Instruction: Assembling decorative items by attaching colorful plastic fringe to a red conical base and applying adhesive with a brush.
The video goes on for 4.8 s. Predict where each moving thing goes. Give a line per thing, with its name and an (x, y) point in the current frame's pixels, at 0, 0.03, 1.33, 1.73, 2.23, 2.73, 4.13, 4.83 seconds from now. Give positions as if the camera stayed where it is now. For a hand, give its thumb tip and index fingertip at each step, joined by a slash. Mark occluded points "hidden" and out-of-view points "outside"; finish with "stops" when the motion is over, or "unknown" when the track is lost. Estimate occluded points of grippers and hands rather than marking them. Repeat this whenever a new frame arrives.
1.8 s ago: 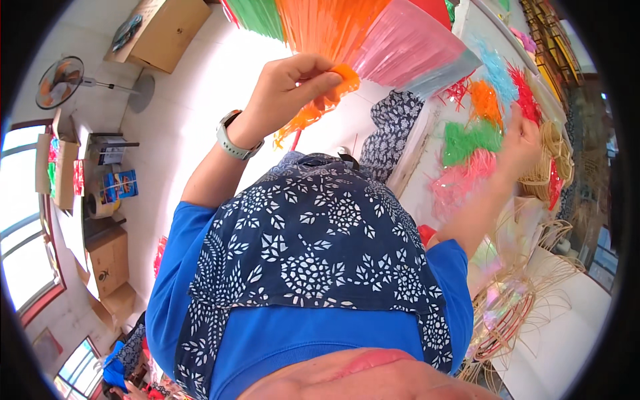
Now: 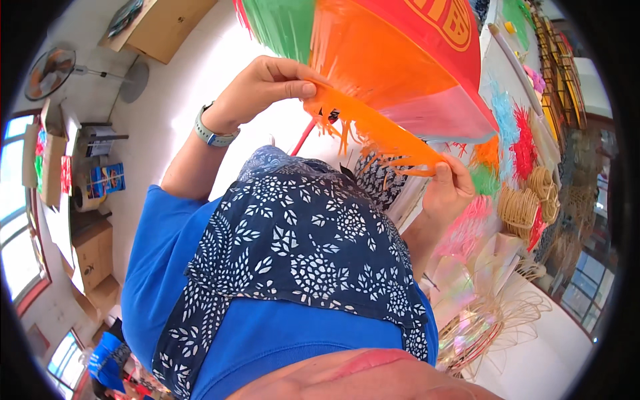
orange plastic fringe strip: (372, 128) (369, 123) (372, 53) (375, 52) (377, 56) (372, 52) stops
left hand: (316, 91)/(322, 89) (311, 82)/(318, 81) outside/(315, 1) outside/(318, 1) outside outside outside outside/(307, 0)
right hand: (439, 162)/(445, 155) (438, 158)/(444, 152) (452, 104)/(457, 104) (454, 101)/(458, 104) (454, 94)/(457, 101) (451, 85)/(453, 94) (384, 60)/(391, 52) (440, 91)/(438, 83)

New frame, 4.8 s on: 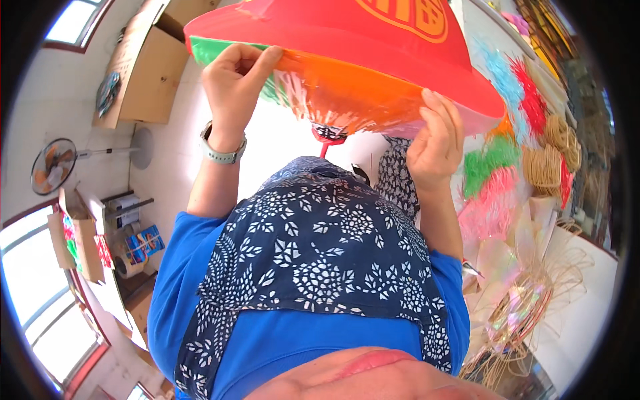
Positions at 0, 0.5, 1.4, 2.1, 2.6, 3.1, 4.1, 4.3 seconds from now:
pink plastic fringe strip: (490, 203) (490, 203) (490, 203) (547, 211) (539, 230) (467, 254) (455, 165) (461, 146)
left hand: (276, 50)/(269, 59) (246, 57)/(245, 73) (429, 180)/(426, 181) (471, 186)/(468, 184) (540, 221)/(549, 214) (454, 231)/(466, 225) (431, 141)/(432, 130) (429, 123)/(425, 114)
right hand: (434, 114)/(429, 108) (443, 122)/(446, 114) (459, 214)/(463, 217) (570, 206)/(571, 203) (551, 236)/(554, 227) (507, 265)/(513, 254) (496, 171)/(498, 160) (498, 151)/(501, 142)

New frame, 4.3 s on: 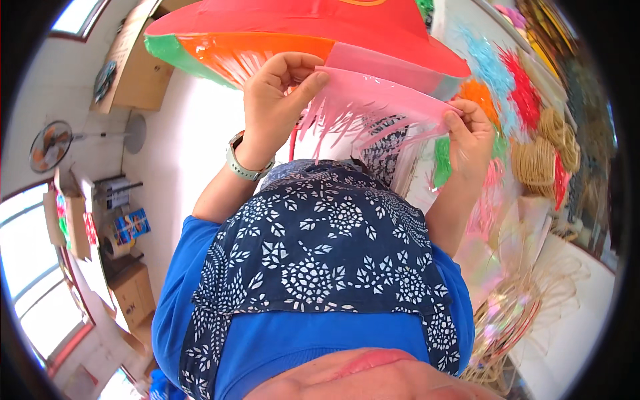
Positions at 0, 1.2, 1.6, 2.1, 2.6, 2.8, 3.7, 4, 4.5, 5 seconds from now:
pink plastic fringe strip: (380, 104) (381, 83) (382, 80) (384, 80) (379, 78) (377, 79) (355, 68) (359, 71) (374, 77) (372, 75)
left hand: (317, 76)/(315, 69) (322, 55)/(313, 56) (324, 51)/(313, 57) (320, 48)/(311, 54) (315, 47)/(310, 52) (311, 46)/(306, 52) (320, 47)/(312, 54) (323, 46)/(313, 53) (314, 49)/(298, 60) (248, 90)/(254, 109)
right hand: (442, 111)/(446, 101) (444, 91)/(446, 89) (445, 93)/(448, 90) (446, 92)/(447, 89) (435, 81)/(438, 87) (433, 78)/(435, 85) (370, 90)/(372, 79) (380, 81)/(380, 74) (424, 85)/(426, 82) (504, 96)/(505, 94)

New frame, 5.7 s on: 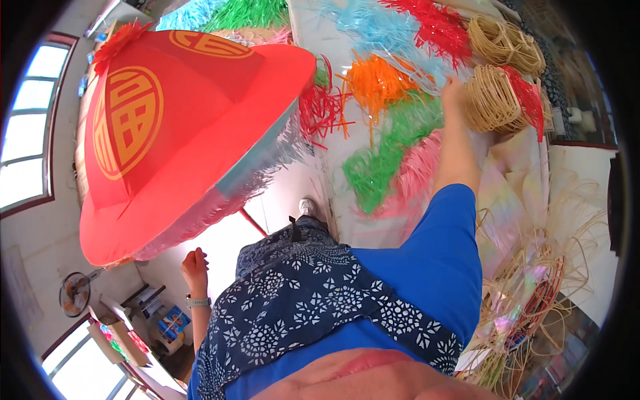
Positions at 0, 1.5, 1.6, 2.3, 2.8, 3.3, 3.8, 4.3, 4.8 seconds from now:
light blue plastic fringe strip: (415, 58) (265, 340) (261, 333) (239, 266) (262, 202) (250, 184) (272, 176) (278, 157) (285, 161)
left hand: (199, 248)/(205, 258) (218, 344)/(219, 335) (208, 330)/(208, 323) (211, 277)/(211, 266) (229, 213)/(225, 208) (227, 204)/(220, 196) (231, 206)/(228, 192) (233, 205)/(229, 191) (227, 195)/(220, 188)
right hand: (448, 77)/(449, 76) (292, 376)/(276, 372) (287, 375)/(273, 371) (225, 280)/(220, 258) (245, 204)/(248, 193) (244, 175)/(244, 171) (291, 162)/(289, 154) (319, 118)/(317, 112) (331, 118)/(329, 110)

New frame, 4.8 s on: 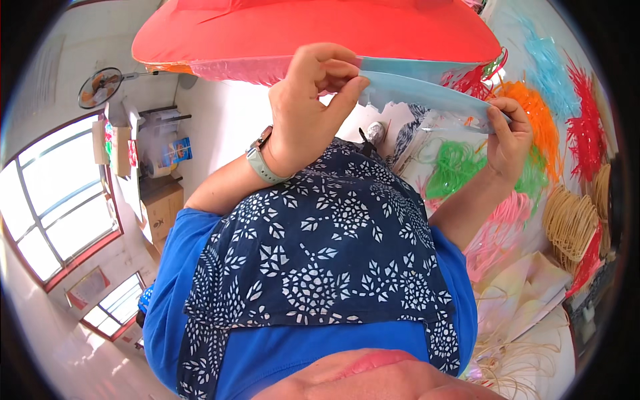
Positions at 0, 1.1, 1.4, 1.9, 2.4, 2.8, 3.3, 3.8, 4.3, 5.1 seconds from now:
light blue plastic fringe strip: (425, 98) (417, 82) (417, 83) (413, 82) (399, 74) (394, 75) (398, 73) (403, 72) (386, 75) (397, 75)
left hand: (359, 76)/(357, 64) (357, 66)/(344, 70) (358, 64)/(344, 70) (354, 64)/(345, 70) (351, 64)/(340, 69) (349, 63)/(337, 70) (348, 63)/(336, 70) (352, 64)/(339, 72) (369, 62)/(347, 51) (365, 61)/(344, 46)
right hand: (490, 108)/(494, 100) (485, 93)/(488, 85) (484, 92)/(488, 82) (489, 86)/(491, 78) (478, 69)/(480, 66) (471, 66)/(476, 63) (481, 68)/(482, 67) (487, 66)/(490, 70) (390, 65)/(415, 70) (470, 62)/(480, 70)

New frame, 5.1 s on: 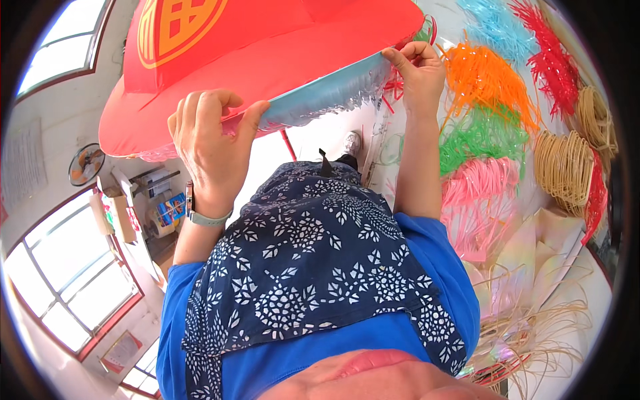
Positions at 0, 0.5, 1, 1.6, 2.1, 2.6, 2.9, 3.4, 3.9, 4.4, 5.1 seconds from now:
light blue plastic fringe strip: (325, 92) (310, 99) (300, 105) (314, 101) (311, 99) (348, 87) stops
left hand: (263, 106)/(236, 104) (254, 109)/(235, 100) (249, 113)/(238, 101) (243, 114)/(230, 108) (240, 120)/(232, 115) (185, 159)/(172, 155) (177, 178)/(174, 180) (219, 192)/(236, 194) (250, 175)/(253, 171) (252, 170)/(252, 168) (233, 206)/(231, 206)
right hand: (384, 51)/(400, 54) (320, 114)/(317, 107) (309, 114)/(309, 110) (380, 72)/(379, 69) (388, 65)/(387, 59) (282, 133)/(272, 127) (339, 127)/(338, 117) (244, 227)/(249, 229) (279, 252)/(282, 250) (310, 253)/(312, 254) (369, 280)/(378, 280)

